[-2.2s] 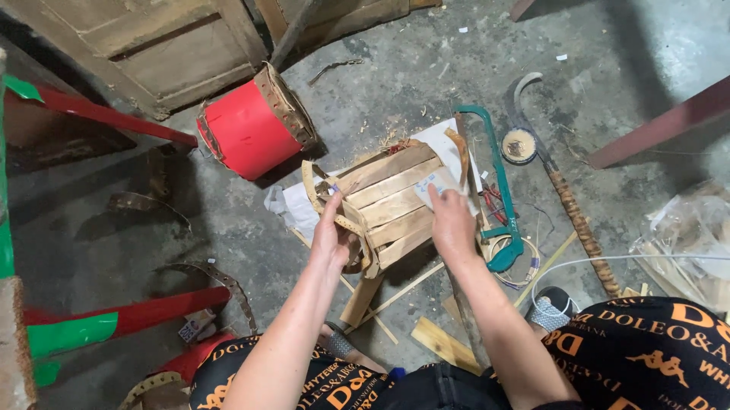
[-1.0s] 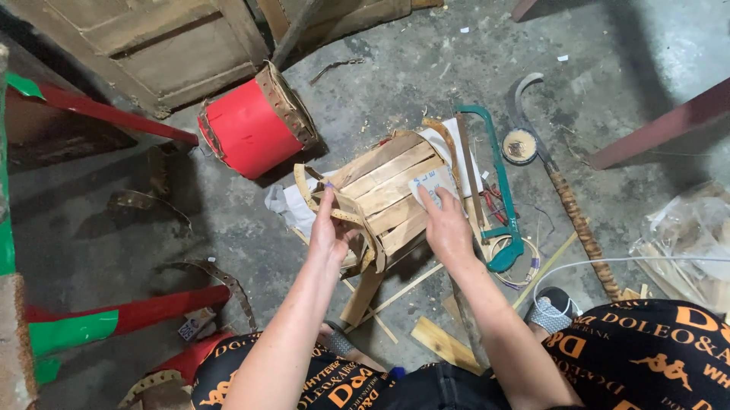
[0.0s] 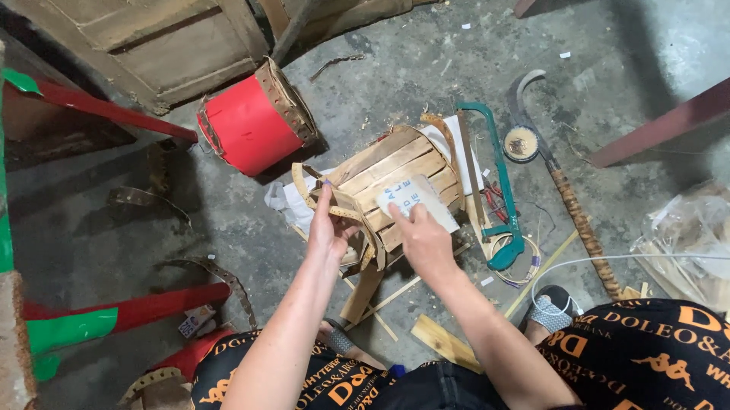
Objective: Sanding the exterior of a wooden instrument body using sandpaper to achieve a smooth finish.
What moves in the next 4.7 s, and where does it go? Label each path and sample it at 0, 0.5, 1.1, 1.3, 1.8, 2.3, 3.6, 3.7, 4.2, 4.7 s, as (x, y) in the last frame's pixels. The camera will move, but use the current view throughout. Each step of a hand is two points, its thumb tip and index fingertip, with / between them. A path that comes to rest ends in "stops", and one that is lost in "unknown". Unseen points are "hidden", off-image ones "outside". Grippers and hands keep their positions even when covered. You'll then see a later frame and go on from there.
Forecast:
slatted wooden drum body: (384, 192) (380, 190) (376, 186) (375, 183) (376, 180) (377, 180) (392, 208) (395, 211) (395, 216) (395, 220)
piece of sandpaper: (415, 202) (446, 191) (467, 182) (425, 197) (452, 186) hidden (460, 183) (422, 201) (441, 184) (452, 186)
left hand: (327, 180)/(335, 194) (315, 176)/(330, 189) (303, 181)/(324, 193) (297, 181)/(319, 190) (295, 184)/(320, 191) (304, 182)/(325, 190) (349, 205)/(341, 216) (354, 210)/(343, 221) (359, 221)/(350, 229) (364, 225)/(357, 232)
right hand: (411, 221)/(394, 205) (435, 215)/(426, 192) (453, 206)/(447, 182) (418, 224)/(405, 201) (438, 210)/(438, 184) (454, 206)/(454, 182) (446, 209)/(438, 187) (416, 222)/(404, 204) (431, 207)/(422, 188) (436, 204)/(426, 185)

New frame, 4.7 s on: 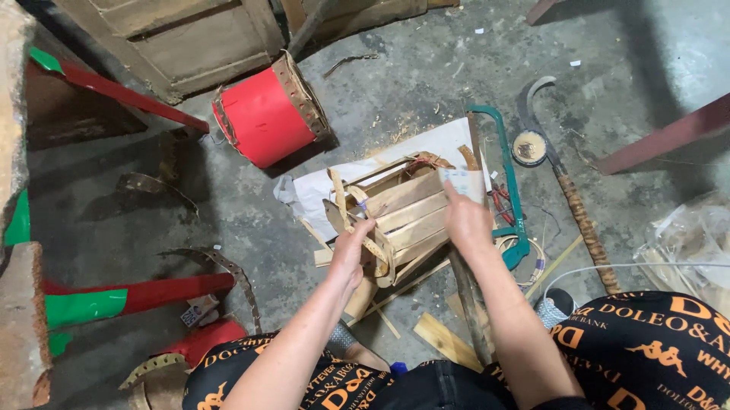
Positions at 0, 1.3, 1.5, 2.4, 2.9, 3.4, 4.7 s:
piece of sandpaper: (462, 186) (437, 190) (416, 197) (438, 187) (439, 187) (439, 186) (444, 177)
left hand: (374, 221)/(365, 228) (361, 207)/(352, 218) (362, 203)/(352, 215) (377, 224)/(365, 211) (366, 216)/(359, 217) (374, 215)/(374, 221) (378, 198)/(379, 190)
right hand: (446, 203)/(436, 184) (428, 212)/(414, 192) (411, 218)/(401, 202) (433, 209)/(429, 191) (433, 210)/(429, 191) (435, 207)/(431, 190) (448, 202)/(439, 182)

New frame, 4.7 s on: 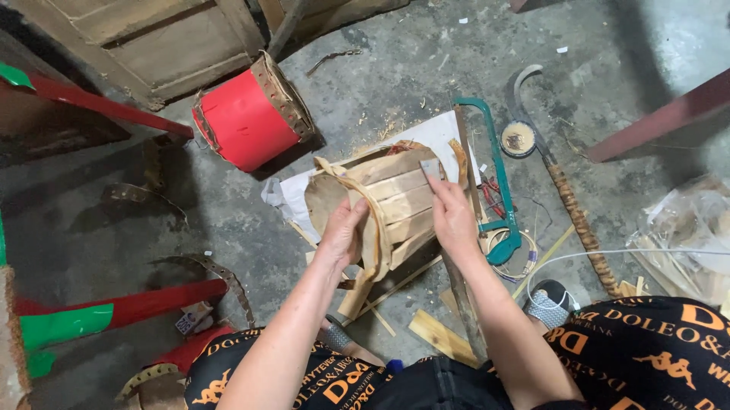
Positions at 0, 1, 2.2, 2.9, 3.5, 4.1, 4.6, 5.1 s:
slatted wooden drum body: (382, 206) (359, 197) (362, 189) (372, 198) (373, 199) (373, 200) (373, 200) (376, 208)
piece of sandpaper: (432, 172) (409, 189) (426, 181) (429, 184) (423, 189) (422, 189) (421, 189) (400, 198)
left hand: (367, 196)/(367, 188) (306, 189)/(325, 182) (318, 185)/(323, 186) (347, 198)/(343, 189) (347, 201)/(343, 189) (348, 201)/(345, 190) (348, 200)/(346, 189) (365, 209)/(360, 196)
right hand: (438, 197)/(428, 177) (411, 213)/(395, 196) (429, 209)/(414, 188) (434, 206)/(418, 186) (424, 212)/(409, 191) (423, 212)/(408, 191) (424, 213)/(409, 192) (407, 220)/(383, 204)

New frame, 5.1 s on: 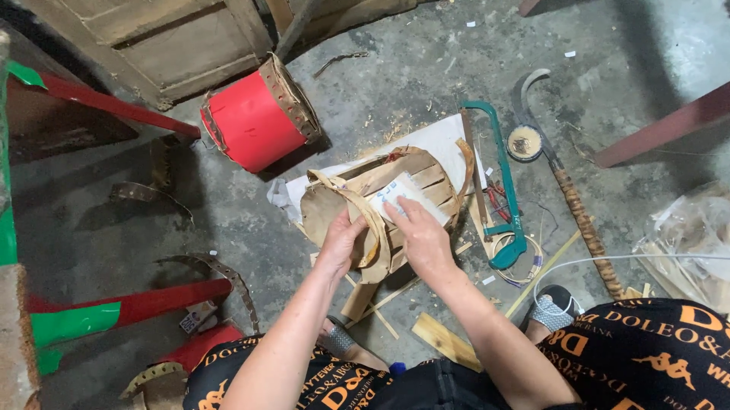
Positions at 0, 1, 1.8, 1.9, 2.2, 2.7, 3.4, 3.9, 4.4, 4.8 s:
piece of sandpaper: (405, 200) (410, 193) (448, 177) (449, 177) (414, 189) (459, 174) (454, 177) (416, 194) (433, 180) (406, 198)
left hand: (370, 211)/(365, 197) (386, 229)/(381, 213) (385, 233)/(380, 221) (386, 233)/(381, 222) (389, 236)/(383, 223) (382, 225)/(377, 211) (372, 219)/(367, 204) (369, 214)/(364, 201) (356, 205)/(355, 196) (351, 201)/(350, 193)
right hand: (412, 222)/(388, 206) (415, 216)/(395, 199) (453, 201)/(441, 177) (454, 203)/(442, 178) (427, 216)/(405, 194) (463, 203)/(452, 177) (457, 204)/(446, 178) (417, 216)/(400, 198) (437, 203)/(431, 189) (409, 219)/(395, 207)

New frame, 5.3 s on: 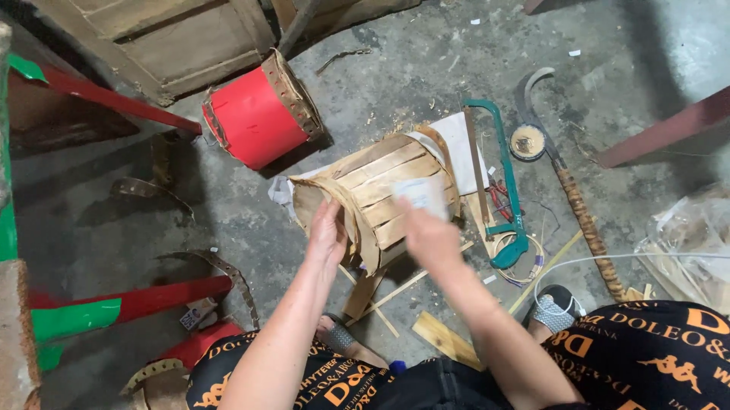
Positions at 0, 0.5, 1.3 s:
slatted wooden drum body: (376, 198) (374, 195) (361, 187)
piece of sandpaper: (420, 196) (457, 182) (401, 212)
left hand: (339, 191)/(339, 186) (332, 187)/(332, 188) (311, 181)/(315, 180)
right hand: (403, 217)/(399, 206) (439, 204)/(439, 180) (390, 234)/(386, 210)

